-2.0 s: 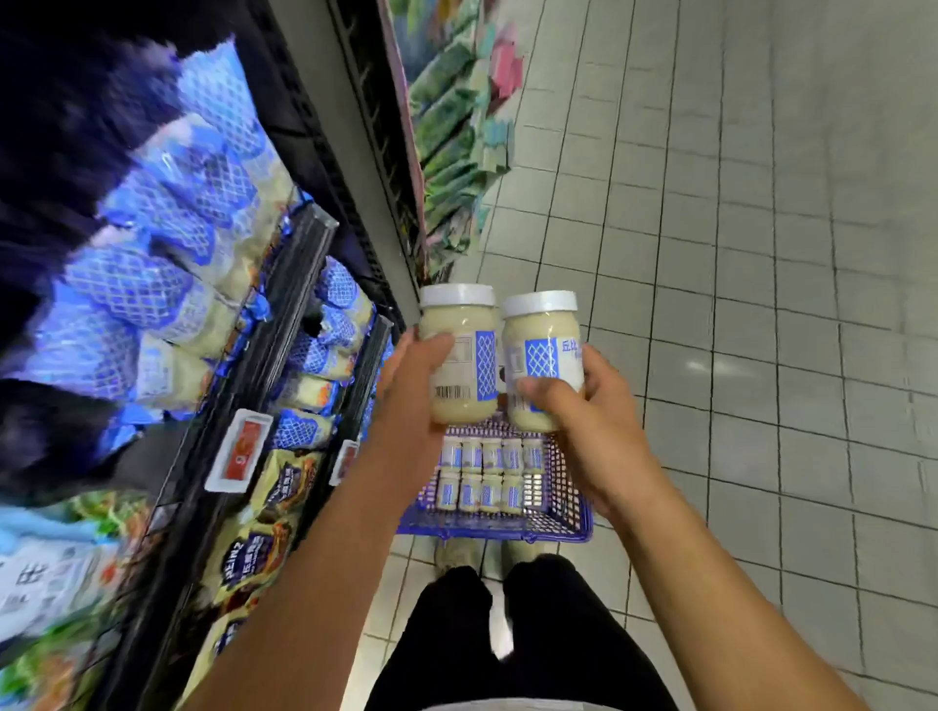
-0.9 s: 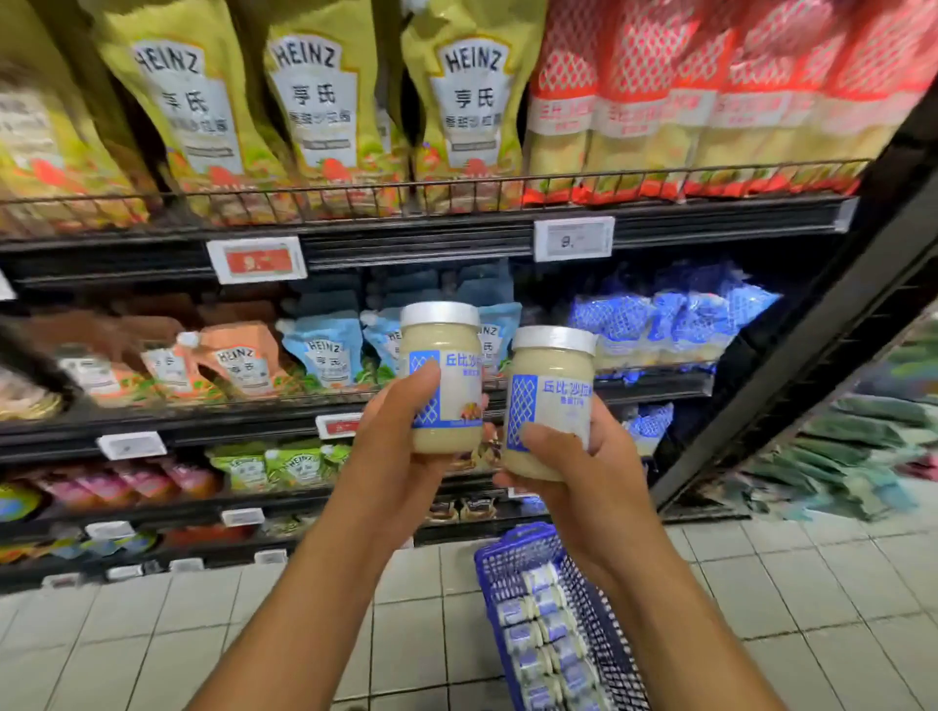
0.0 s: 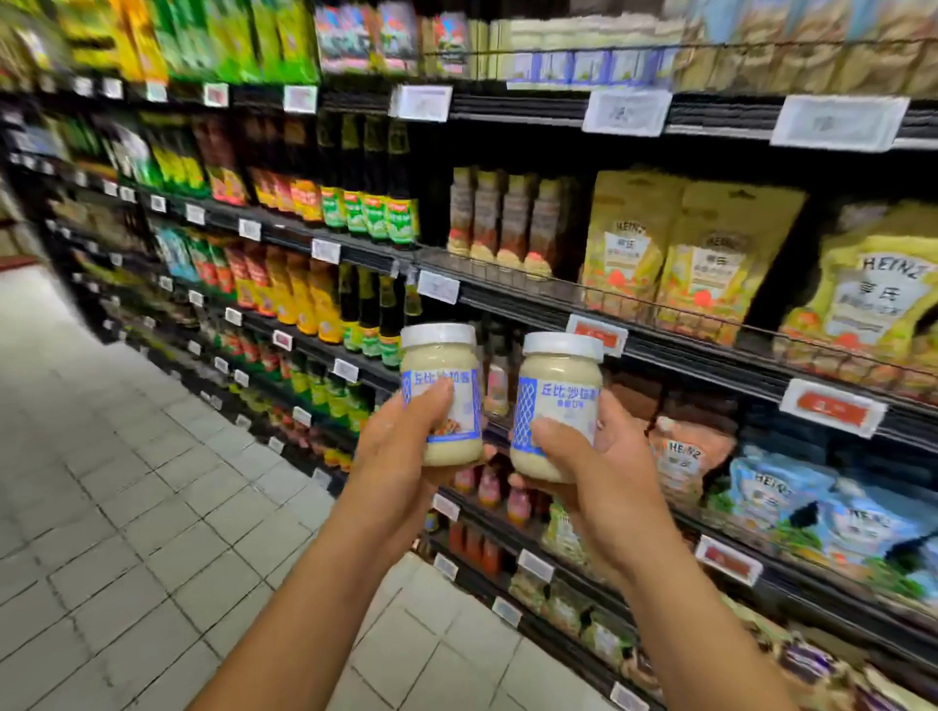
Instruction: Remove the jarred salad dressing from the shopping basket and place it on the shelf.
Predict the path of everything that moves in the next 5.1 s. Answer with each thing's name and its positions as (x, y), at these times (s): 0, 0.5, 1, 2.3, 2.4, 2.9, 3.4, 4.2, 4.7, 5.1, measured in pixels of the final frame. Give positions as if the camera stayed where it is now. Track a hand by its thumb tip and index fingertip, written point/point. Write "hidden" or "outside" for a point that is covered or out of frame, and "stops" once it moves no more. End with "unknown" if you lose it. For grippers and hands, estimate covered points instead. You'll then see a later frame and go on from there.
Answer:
white-lidded salad dressing jar: (441, 394) (328, 265) (384, 82) (465, 16) (470, 26) (478, 50) (485, 51) (507, 58) (508, 59) (484, 46)
white-lidded salad dressing jar: (557, 406) (434, 274) (464, 89) (504, 12) (515, 24) (517, 51) (518, 50) (539, 57) (537, 57) (505, 42)
left hand: (455, 389)/(478, 395) (335, 255)/(363, 262) (390, 69)/(406, 72) (471, 12)/(477, 10) (476, 26)/(483, 26) (473, 54)/(493, 48) (483, 75)/(478, 66) (502, 80)/(502, 69) (499, 71)/(497, 53) (485, 52)/(485, 40)
right hand: (526, 433)/(535, 395) (395, 285)/(415, 261) (431, 95)/(454, 70) (488, 34)/(506, 24) (495, 49)/(520, 43) (494, 66)/(526, 59) (510, 60)/(532, 66) (530, 69)/(555, 75) (531, 64)/(565, 74) (515, 30)/(532, 35)

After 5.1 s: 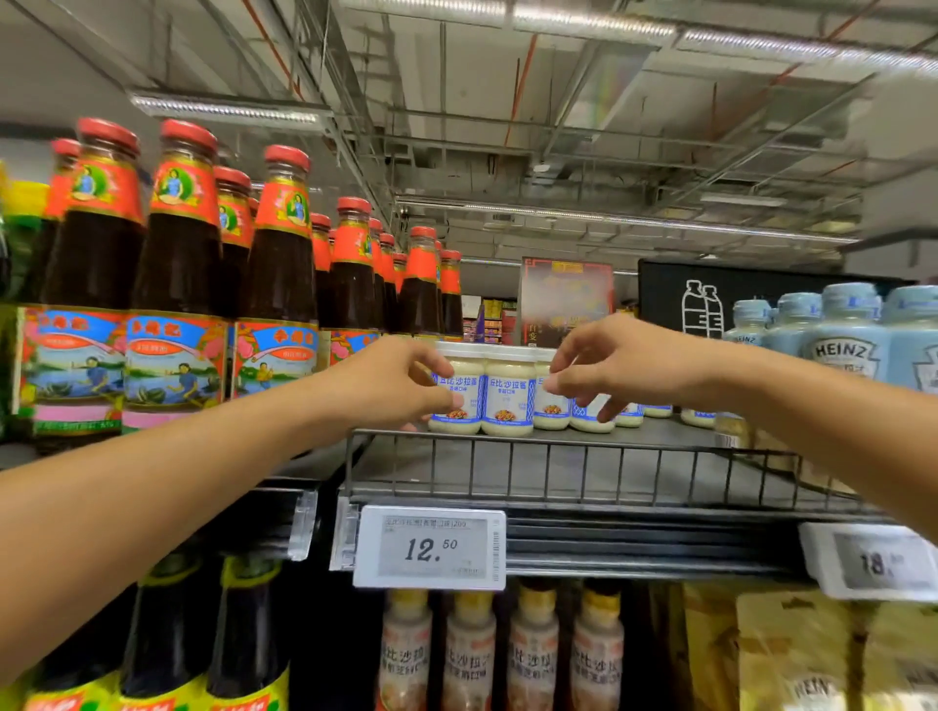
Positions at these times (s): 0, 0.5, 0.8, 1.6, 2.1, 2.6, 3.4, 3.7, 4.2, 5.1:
left hand: (463, 398)/(453, 378) (529, 395)/(534, 371) (868, 606)/(893, 572) unknown
right hand: (539, 382)/(553, 386) (648, 389)/(644, 376) outside unknown

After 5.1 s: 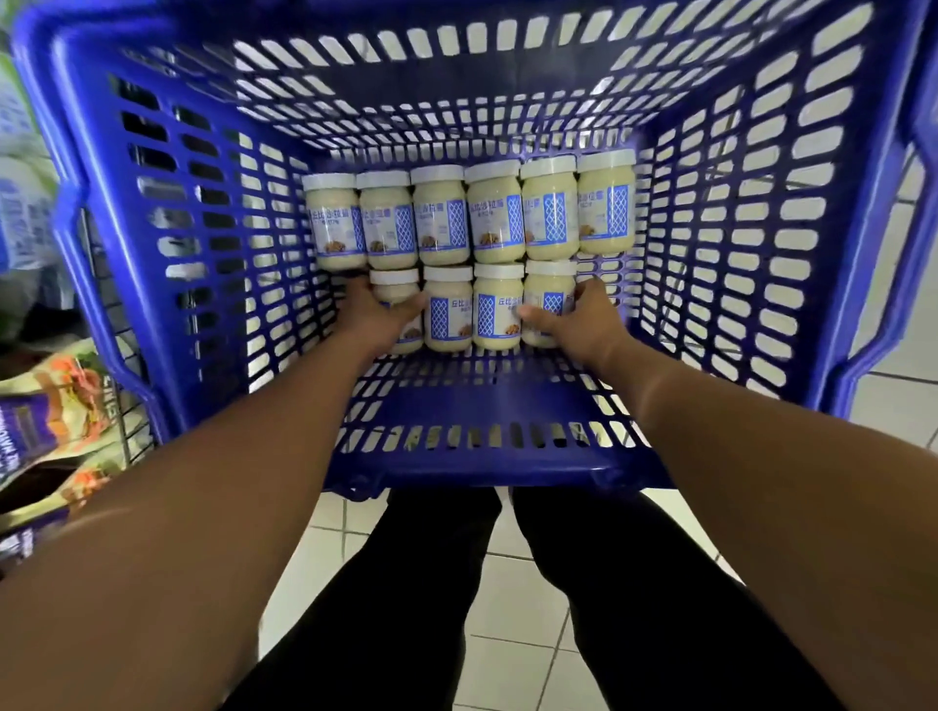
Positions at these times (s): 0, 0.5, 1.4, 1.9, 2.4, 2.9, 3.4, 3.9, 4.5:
white-lidded salad dressing jar: (397, 311) (423, 318) hidden hidden hidden hidden hidden hidden hidden
left hand: (424, 293)/(390, 278) (441, 286)/(421, 281) unknown
right hand: (518, 308)/(564, 297) (530, 320)/(542, 320) unknown

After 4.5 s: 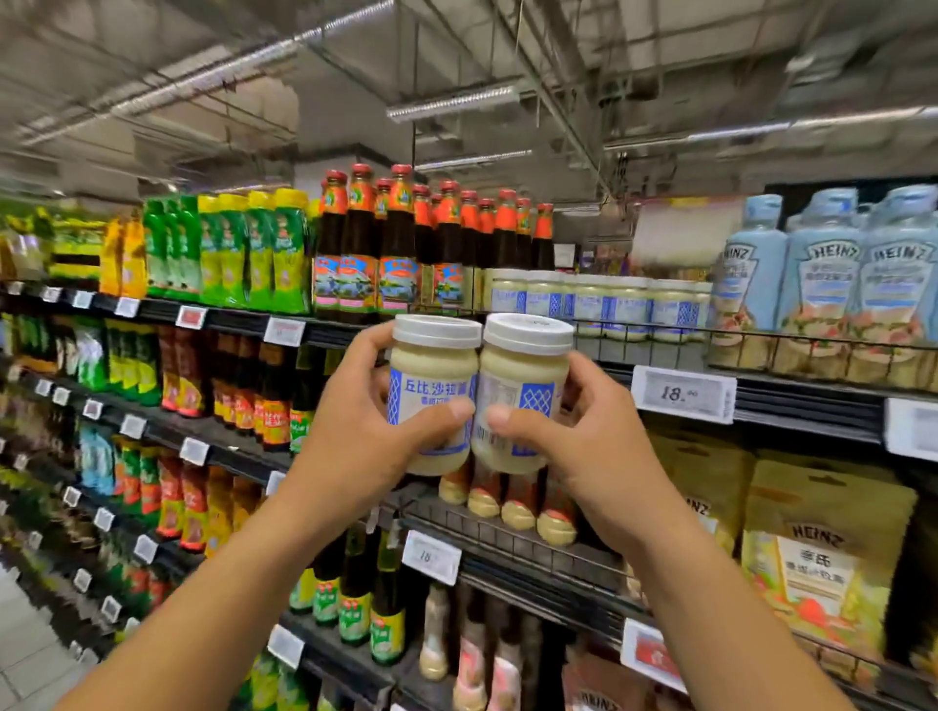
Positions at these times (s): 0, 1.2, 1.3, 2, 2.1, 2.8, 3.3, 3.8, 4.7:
white-lidded salad dressing jar: (432, 393) (493, 293) (496, 296) (488, 292) (495, 294) (558, 301) (573, 301) (571, 302) (554, 301)
white-lidded salad dressing jar: (520, 391) (539, 296) (540, 300) (544, 304) (543, 301) (609, 308) (617, 308) (614, 307) (606, 302)
left hand: (468, 405)/(429, 336) (512, 313)/(516, 298) (512, 316)/(520, 300) (492, 286)/(513, 267) (501, 290)/(516, 269) (564, 291)/(583, 271) (578, 294)/(595, 269) (576, 292)/(590, 270) (583, 273)/(598, 248)
right hand: (490, 411)/(508, 359) (508, 310)/(543, 301) (506, 314)/(549, 309) (562, 294)/(554, 267) (551, 290)/(558, 267) (614, 291)/(628, 274) (621, 292)/(639, 274) (620, 292)/(633, 276) (606, 288)/(628, 264)

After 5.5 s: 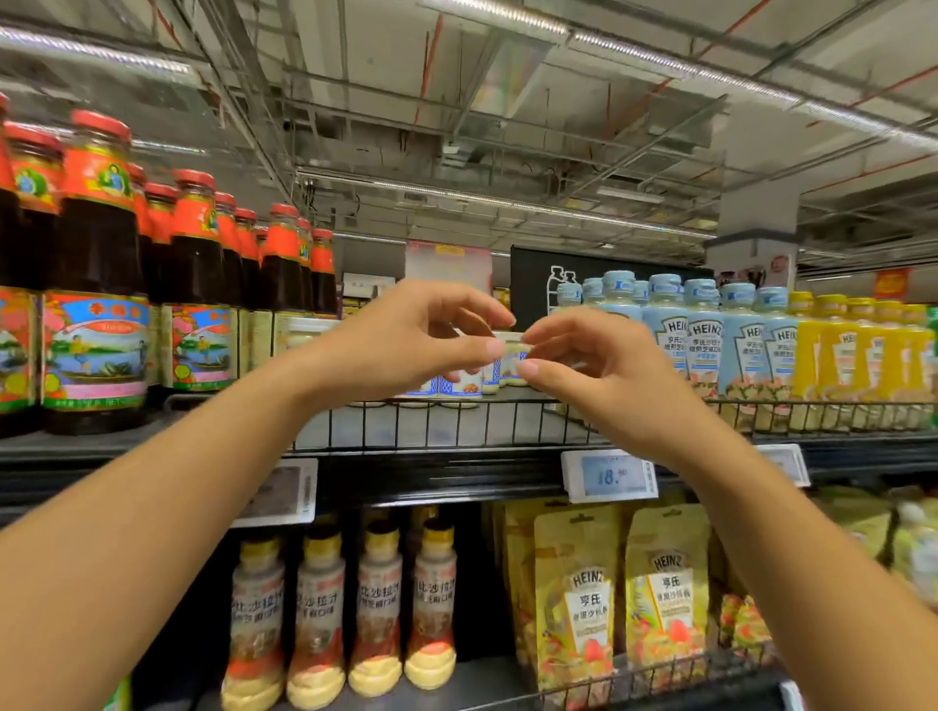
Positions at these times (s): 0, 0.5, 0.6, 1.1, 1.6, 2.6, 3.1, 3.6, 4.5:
left hand: (505, 350)/(514, 328) (706, 578)/(727, 539) (788, 641)/(808, 602) outside outside outside outside outside outside
right hand: (517, 367)/(518, 345) (717, 602)/(716, 567) (805, 676)/(804, 638) outside outside outside outside outside outside

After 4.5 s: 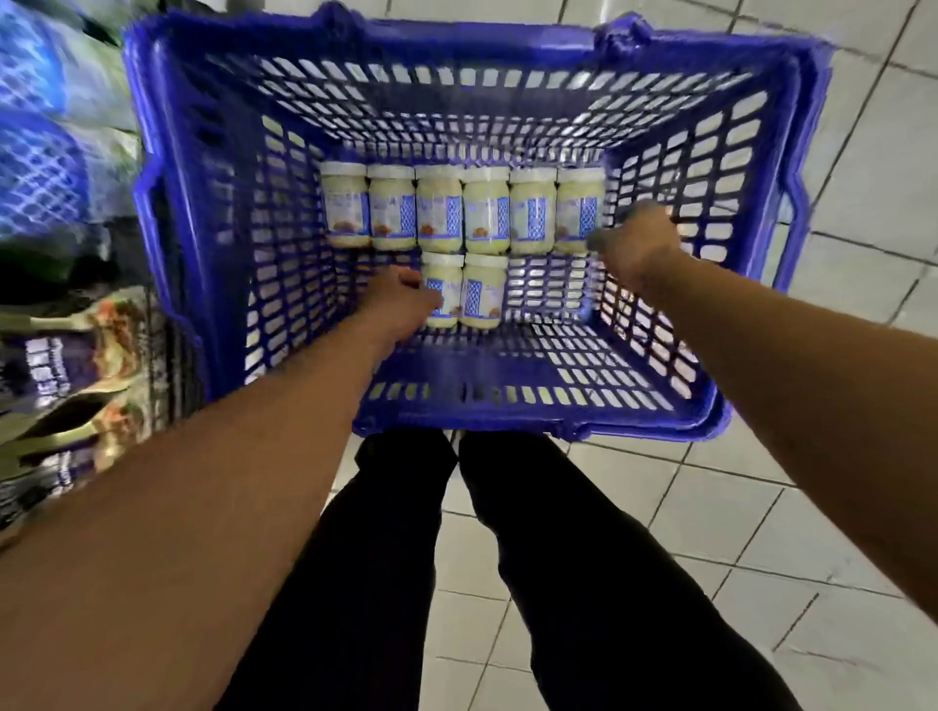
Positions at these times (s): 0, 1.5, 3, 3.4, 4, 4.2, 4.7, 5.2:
white-lidded salad dressing jar: (579, 211) (597, 260) hidden hidden hidden hidden hidden hidden
left hand: (441, 296)/(428, 286) (462, 274)/(448, 254) unknown
right hand: (586, 234)/(607, 231) (577, 276)/(580, 275) unknown

